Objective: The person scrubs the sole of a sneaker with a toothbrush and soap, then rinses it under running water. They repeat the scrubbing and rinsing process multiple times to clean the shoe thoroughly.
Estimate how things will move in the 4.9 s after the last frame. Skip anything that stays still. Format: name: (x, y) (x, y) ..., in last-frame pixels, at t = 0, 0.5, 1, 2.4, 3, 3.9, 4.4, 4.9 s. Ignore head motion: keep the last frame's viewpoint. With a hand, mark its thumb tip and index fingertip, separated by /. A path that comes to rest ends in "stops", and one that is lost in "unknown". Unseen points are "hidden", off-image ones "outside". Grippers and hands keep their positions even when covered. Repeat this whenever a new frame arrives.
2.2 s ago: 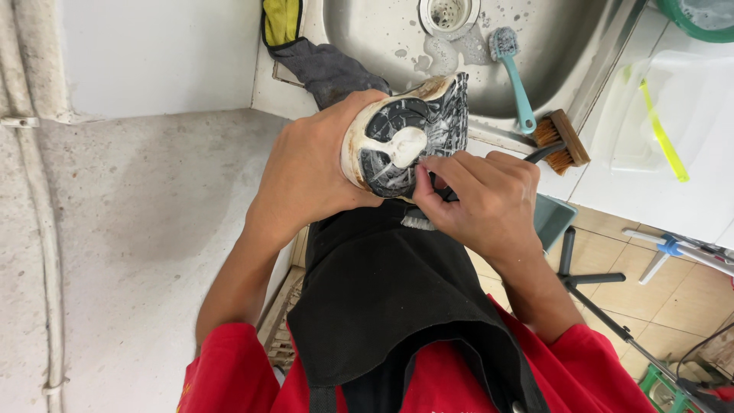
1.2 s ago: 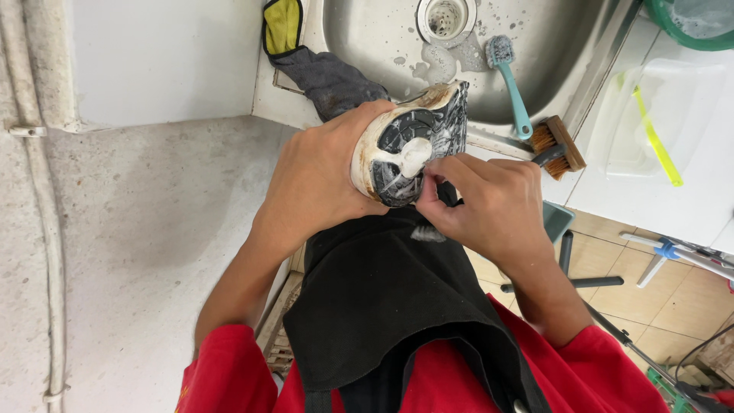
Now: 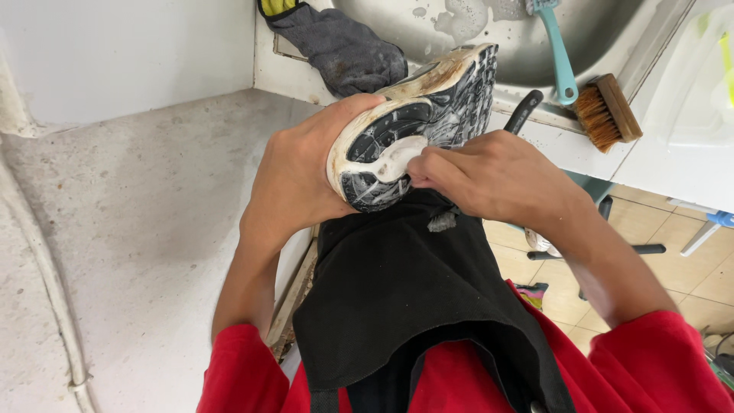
black-soled sneaker: (411, 132) (406, 123) (399, 118) (383, 88) (401, 113) (409, 131) (421, 126) (415, 122)
black-handled scrub brush: (487, 158) (503, 133) (485, 116) (531, 82) (509, 67) (499, 104) (471, 185) (464, 185)
left hand: (388, 181)/(381, 101) (385, 189)/(378, 94) (374, 186)/(378, 90) (378, 149)/(346, 61) (376, 182)/(370, 73) (395, 201)/(385, 102) (403, 201)/(387, 102) (396, 198)/(377, 100)
right hand: (421, 167)/(430, 176) (415, 165)/(425, 161) (403, 168)/(435, 164) (504, 64)/(524, 95) (486, 81)/(491, 57) (454, 75)/(471, 120) (421, 190)/(422, 169) (418, 191)/(416, 173)

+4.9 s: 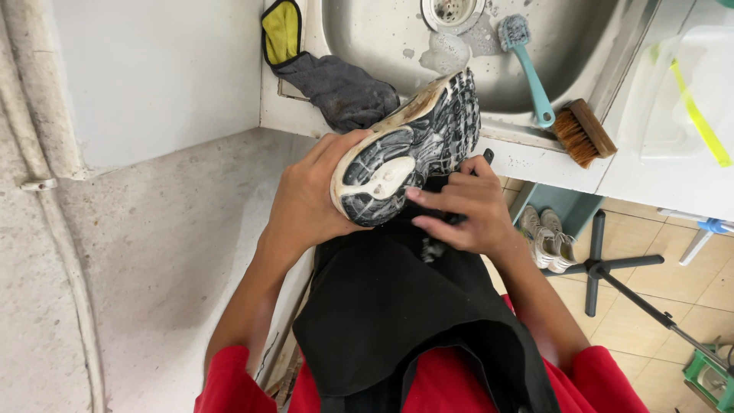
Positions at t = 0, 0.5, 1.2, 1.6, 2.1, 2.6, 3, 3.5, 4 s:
black-soled sneaker: (407, 153) (397, 166) (409, 152) (422, 158) (409, 147) (390, 140) (385, 134) (383, 164) (350, 198)
black-handled scrub brush: (456, 206) (467, 134) (488, 123) (527, 115) (496, 132) (477, 113) (465, 135) (519, 100) (426, 125)
left hand: (395, 222)/(372, 135) (399, 227)/(383, 143) (387, 217)/(378, 134) (408, 228)/(392, 145) (402, 217)/(373, 142) (393, 199)/(355, 135) (395, 183)/(344, 125) (371, 226)/(328, 152) (343, 250)/(317, 177)
right hand: (415, 214)/(412, 198) (430, 117)/(439, 151) (477, 106)/(474, 128) (507, 95)/(501, 126) (481, 114)/(471, 137) (458, 92)/(457, 114) (455, 119)/(444, 140) (502, 73)/(499, 114) (402, 114)/(406, 146)

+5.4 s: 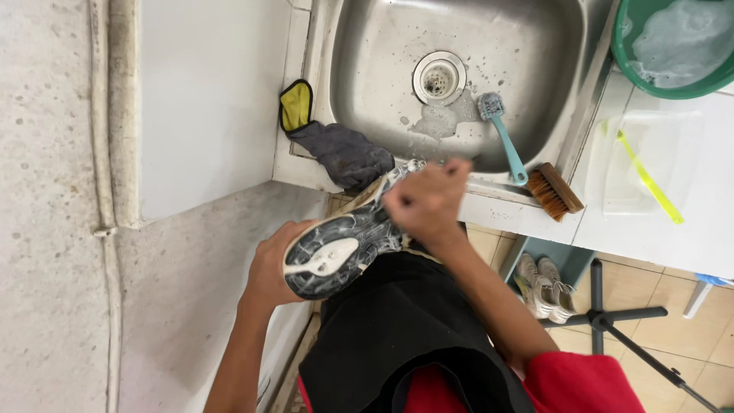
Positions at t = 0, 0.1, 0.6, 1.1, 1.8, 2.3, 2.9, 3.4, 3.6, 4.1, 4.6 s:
black-soled sneaker: (353, 235) (362, 230) (365, 232) (364, 232) (362, 223) (357, 225) (363, 223) (385, 192) (376, 193) (375, 195) (351, 203)
black-handled scrub brush: (422, 193) (453, 166) (476, 149) (444, 151) (461, 155) (441, 191) (438, 219) (496, 153) (463, 169) (468, 151) (441, 149)
left hand: (339, 281)/(319, 224) (338, 278)/(320, 226) (338, 276)/(320, 227) (337, 278)/(318, 224) (339, 283)/(314, 221) (333, 281)/(311, 220) (345, 278)/(315, 219) (367, 245)/(337, 190) (364, 243)/(335, 188) (364, 247)/(332, 193) (341, 260)/(307, 209)
right hand: (405, 184)/(403, 199) (437, 155)/(435, 169) (464, 135)/(461, 149) (407, 165)/(407, 166) (449, 146)/(448, 160) (425, 180)/(429, 194) (419, 205)/(421, 229) (484, 143)/(481, 160) (448, 159)/(450, 172) (457, 142)/(457, 158) (422, 145)/(423, 158)

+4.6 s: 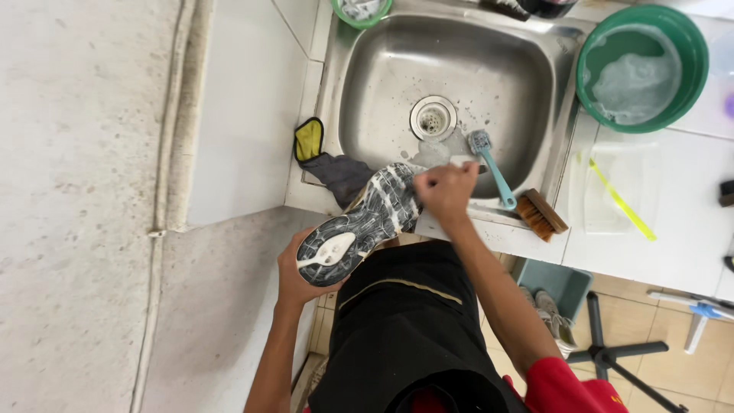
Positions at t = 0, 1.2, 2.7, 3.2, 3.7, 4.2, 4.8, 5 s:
black-soled sneaker: (360, 225) (351, 210) (355, 218) (352, 223) (352, 226) (350, 228) (341, 229) (338, 232)
black-handled scrub brush: (440, 181) (434, 181) (445, 187) (447, 161) (437, 150) (443, 140) (419, 149) (413, 161)
left hand: (349, 277)/(320, 229) (337, 254)/(308, 214) (343, 273)/(307, 222) (330, 275)/(297, 230) (330, 278)/(298, 237) (326, 285)/(296, 243) (314, 278)/(304, 249) (312, 283)/(302, 251)
right hand: (423, 177)/(424, 189) (417, 174)/(421, 188) (429, 178)/(432, 193) (435, 157)/(437, 170) (422, 146)/(422, 158) (425, 141)/(430, 156) (404, 141)/(411, 156) (391, 160)/(400, 166)

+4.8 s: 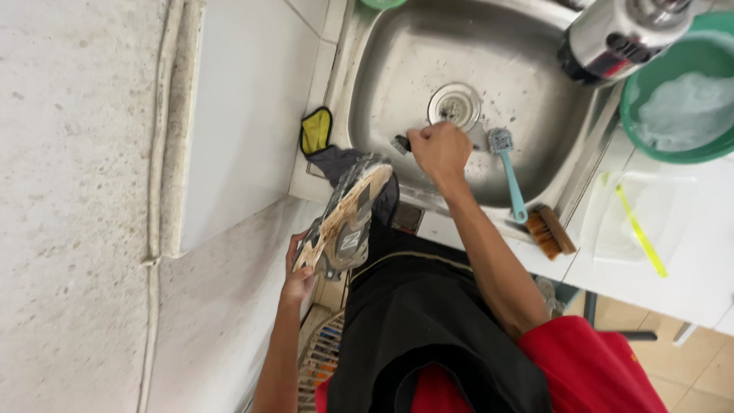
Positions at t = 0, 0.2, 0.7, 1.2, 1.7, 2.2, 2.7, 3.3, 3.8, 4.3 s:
black-soled sneaker: (344, 220) (342, 222) (360, 221) (406, 197) (394, 190) (392, 186) (391, 195) (393, 187) (394, 184) (392, 180)
black-handled scrub brush: (431, 145) (424, 154) (496, 145) (466, 180) (487, 181) (467, 154) (485, 139) (462, 159) (509, 164) (453, 211)
left hand: (315, 269)/(307, 236) (312, 273)/(305, 237) (352, 264)/(332, 191) (395, 244)/(411, 162) (387, 233)/(392, 147) (380, 231)/(392, 151) (376, 235)/(390, 158) (381, 223)/(400, 153) (367, 218)/(392, 148) (375, 216)/(399, 147)
right hand: (416, 133)/(422, 153) (401, 151)/(410, 156) (494, 126)/(497, 159) (447, 156)/(449, 187) (480, 151)/(474, 194) (437, 145)/(447, 171) (468, 119)/(469, 152) (420, 179)/(426, 182) (504, 138)/(501, 177) (409, 208)/(404, 186)

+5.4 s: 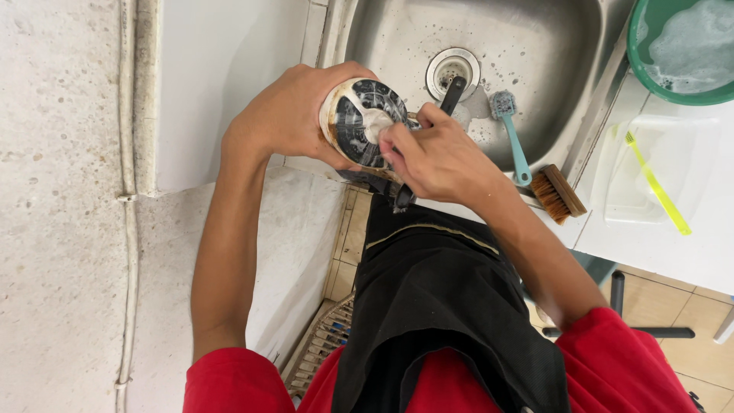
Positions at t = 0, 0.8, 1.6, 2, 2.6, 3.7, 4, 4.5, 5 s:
black-soled sneaker: (365, 126) (381, 120) (397, 116) (397, 113) (390, 121) (417, 127) (395, 128) (383, 106) (389, 103)
black-handled scrub brush: (429, 145) (451, 155) (476, 147) (475, 150) (468, 144) (516, 172) (510, 100) outside outside
left hand: (359, 170)/(376, 94) (375, 162)/(389, 86) (392, 161)/(403, 84) (394, 162)/(399, 85) (388, 166)/(395, 91) (397, 169)/(411, 95) (389, 176)/(406, 91) (374, 154)/(401, 74) (376, 145)/(404, 72)
right hand: (389, 149)/(393, 148) (407, 160)/(407, 142) (422, 139)/(427, 147) (426, 135)/(425, 146) (428, 141)/(420, 150) (483, 136)/(485, 135) (485, 73)/(485, 75) outside outside

